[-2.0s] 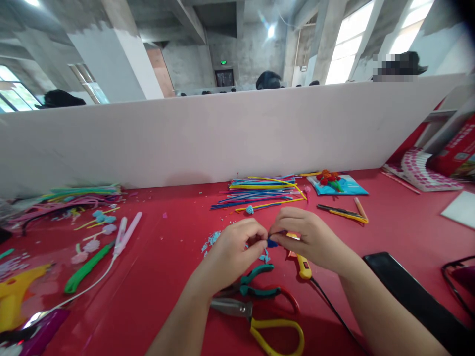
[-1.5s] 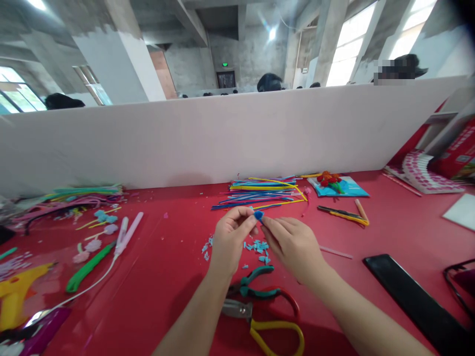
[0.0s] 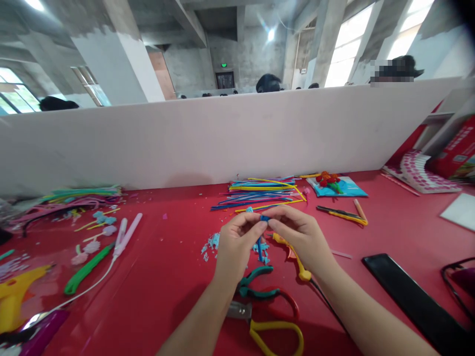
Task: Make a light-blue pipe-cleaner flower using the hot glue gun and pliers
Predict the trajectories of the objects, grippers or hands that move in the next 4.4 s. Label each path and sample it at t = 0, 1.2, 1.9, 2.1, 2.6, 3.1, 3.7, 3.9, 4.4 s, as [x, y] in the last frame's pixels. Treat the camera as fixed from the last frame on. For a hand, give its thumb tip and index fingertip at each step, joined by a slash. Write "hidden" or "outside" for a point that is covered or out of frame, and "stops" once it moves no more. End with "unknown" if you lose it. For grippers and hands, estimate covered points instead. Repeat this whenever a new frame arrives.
dark-blue pipe-cleaner bud with stem: [264, 220] [265, 221] [274, 230] [274, 232] [274, 232] [284, 240] [258, 220] [256, 217] [262, 223]
left hand: [265, 223]/[264, 223] [263, 226]/[263, 226] [273, 225]/[271, 231] [272, 225]/[270, 231] [271, 232]/[274, 230] [284, 243]/[280, 239] [256, 219]/[255, 217] [254, 219]/[253, 216] [258, 226]/[258, 223]
right hand: [269, 223]/[264, 218] [270, 227]/[270, 227] [280, 226]/[271, 223] [279, 229]/[272, 228] [279, 229]/[278, 235] [276, 224]/[272, 217] [274, 238]/[272, 237] [274, 236]/[270, 237] [273, 234]/[274, 234]

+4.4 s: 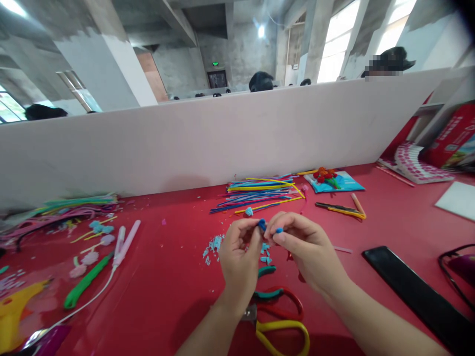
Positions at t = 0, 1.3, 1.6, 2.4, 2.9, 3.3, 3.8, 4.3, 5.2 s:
dark-blue pipe-cleaner bud with stem: [262, 225] [267, 230] [269, 231] [264, 229] [262, 233] [263, 229] [267, 229] [266, 270] [276, 284]
left hand: [259, 228]/[259, 225] [257, 235]/[268, 226] [255, 236]/[269, 227] [257, 235]/[268, 231] [262, 230]/[261, 229] [260, 231]/[260, 228] [265, 230]/[266, 226] [266, 272]/[265, 269] [277, 280]/[273, 280]
right hand: [274, 237]/[275, 237] [268, 233]/[276, 240] [269, 228]/[273, 233] [263, 233]/[273, 235] [273, 231]/[268, 236] [277, 228]/[274, 235] [274, 229]/[272, 235] [273, 269]/[272, 281] [282, 278]/[283, 284]

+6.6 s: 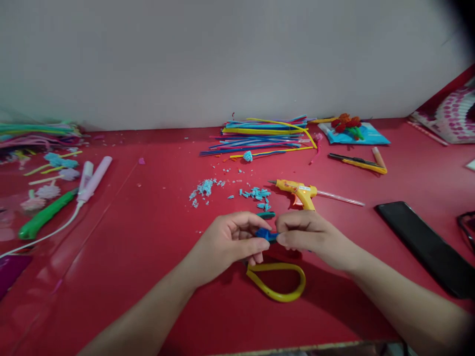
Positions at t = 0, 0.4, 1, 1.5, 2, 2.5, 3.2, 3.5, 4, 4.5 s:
dark-blue pipe-cleaner bud with stem: [264, 235] [268, 235] [265, 222] [253, 206] [272, 184] [268, 179] [266, 180] [269, 180] [274, 181] [276, 182]
left hand: [270, 244]/[271, 235] [266, 238]/[269, 239] [265, 229]/[266, 231] [262, 213]/[262, 219] [277, 193]/[273, 200] [269, 187]/[263, 197] [265, 183]/[267, 191] [266, 186]/[269, 193] [271, 186]/[271, 193] [274, 188]/[278, 201]
right hand: [277, 240]/[292, 249] [276, 242]/[296, 251] [272, 239]/[280, 250] [261, 238]/[279, 253] [281, 193]/[279, 185] [271, 179]/[266, 180] [273, 183]/[265, 178] [272, 189]/[262, 179] [281, 175]/[280, 180] [290, 178]/[288, 183]

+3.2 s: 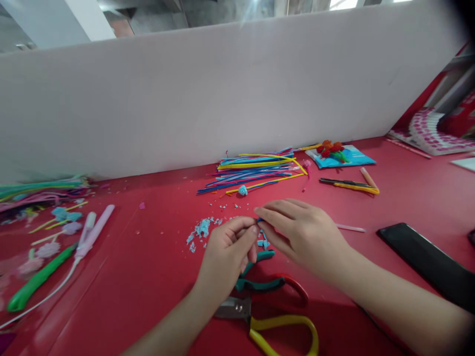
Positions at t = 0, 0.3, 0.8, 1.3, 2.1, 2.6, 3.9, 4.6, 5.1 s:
dark-blue pipe-cleaner bud with stem: [258, 222] [260, 224] [263, 227] [266, 227] [266, 226] [268, 232] [267, 228] [270, 245] [271, 230]
left hand: [257, 226]/[261, 234] [258, 229]/[262, 237] [261, 231]/[263, 237] [264, 234]/[270, 246] [265, 234]/[271, 243] [267, 240]/[278, 247] [267, 234]/[269, 245] [273, 251]/[279, 255] [272, 242]/[274, 251]
right hand: [264, 226]/[257, 219] [264, 232]/[254, 222] [269, 221]/[268, 226] [278, 222]/[276, 228] [272, 221]/[271, 227] [272, 229]/[276, 233] [270, 222]/[265, 226] [278, 238]/[265, 243] [277, 230]/[269, 229]

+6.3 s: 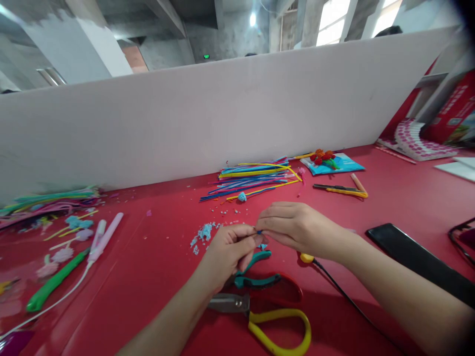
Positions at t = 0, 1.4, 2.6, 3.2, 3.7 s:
dark-blue pipe-cleaner bud with stem: [259, 232] [253, 245] [234, 236] [233, 234] [241, 243]
small yellow hot glue gun: [306, 257] hidden [283, 212] [278, 224] [289, 228]
left hand: [263, 236]/[265, 248] [251, 254]/[254, 250] [236, 243]/[238, 246] [236, 242]/[236, 245] [242, 248]/[246, 253]
right hand: [266, 233]/[257, 236] [275, 229]/[273, 230] [287, 222]/[294, 233] [282, 240]/[274, 240] [281, 237]/[277, 242]

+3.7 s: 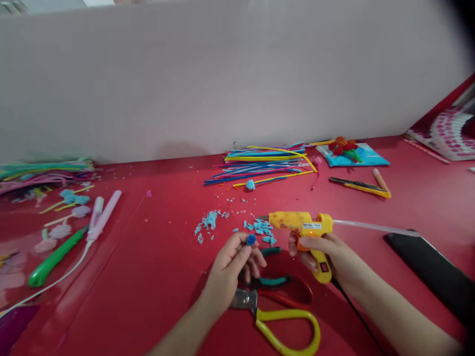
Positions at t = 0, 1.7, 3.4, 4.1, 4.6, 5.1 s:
dark-blue pipe-cleaner bud with stem: [251, 239] [250, 238] [251, 241] [260, 247] [267, 254] [258, 240]
small yellow hot glue gun: [309, 229] [324, 254] [316, 251] [306, 215] [300, 217] [301, 214]
teal-handled pliers: [262, 270] [262, 270] [262, 270] [262, 270] [262, 270] [250, 283]
left hand: [252, 245]/[256, 250] [250, 245]/[250, 250] [249, 247]/[250, 256] [255, 251]/[257, 258] [265, 260]/[268, 266] [260, 245]/[257, 254]
right hand: [299, 239]/[291, 241] [309, 262]/[306, 275] [301, 266]/[310, 284] [300, 226]/[310, 238] [296, 223]/[309, 232] [274, 240]/[272, 247]

